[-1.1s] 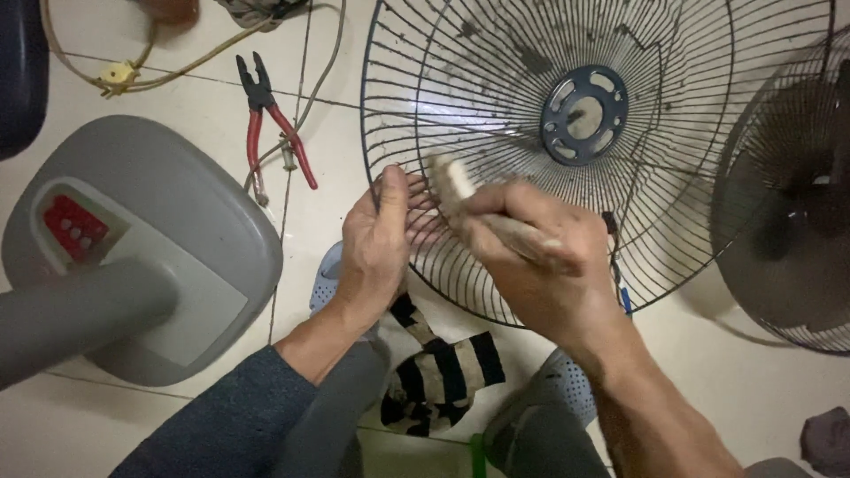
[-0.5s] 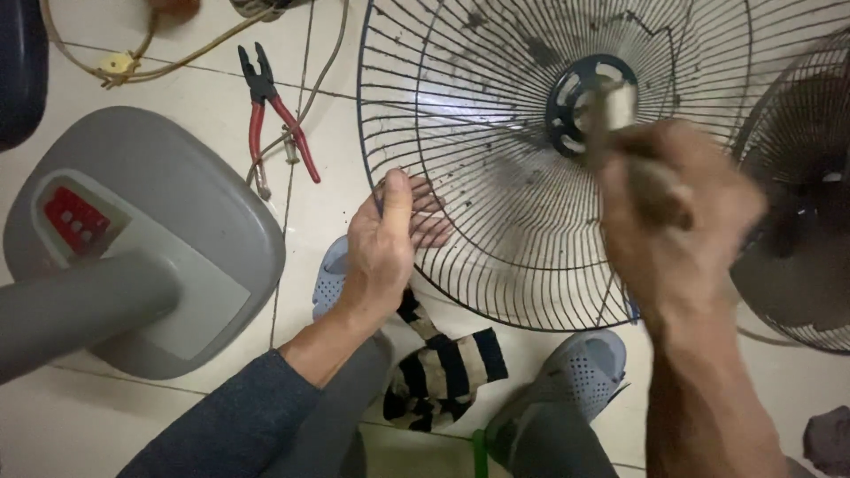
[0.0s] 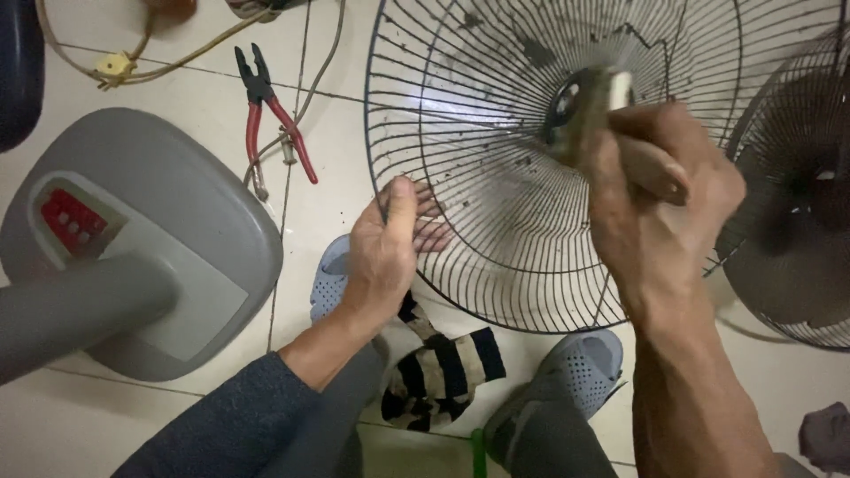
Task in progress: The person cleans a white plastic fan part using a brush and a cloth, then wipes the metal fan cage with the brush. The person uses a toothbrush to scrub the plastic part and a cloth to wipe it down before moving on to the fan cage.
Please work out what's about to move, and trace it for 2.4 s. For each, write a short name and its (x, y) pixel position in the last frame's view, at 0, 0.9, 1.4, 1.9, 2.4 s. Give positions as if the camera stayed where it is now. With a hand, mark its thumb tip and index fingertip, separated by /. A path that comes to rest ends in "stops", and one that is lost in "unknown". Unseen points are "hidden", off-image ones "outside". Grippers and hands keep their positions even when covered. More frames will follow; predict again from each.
wire fan cage with blue hub: (595, 114) (599, 131) (580, 126) (559, 57) (582, 97)
wooden-handled paint brush: (615, 139) (620, 145) (683, 160) (700, 318) (717, 293)
left hand: (406, 184)/(438, 198) (420, 194)/(446, 207) (400, 192)/(433, 210) (387, 186)/(421, 189) (335, 90)/(394, 120)
right hand: (595, 127)/(597, 131) (588, 124)/(594, 134) (662, 114)/(660, 147) (697, 267)/(723, 249) (735, 237)/(738, 215)

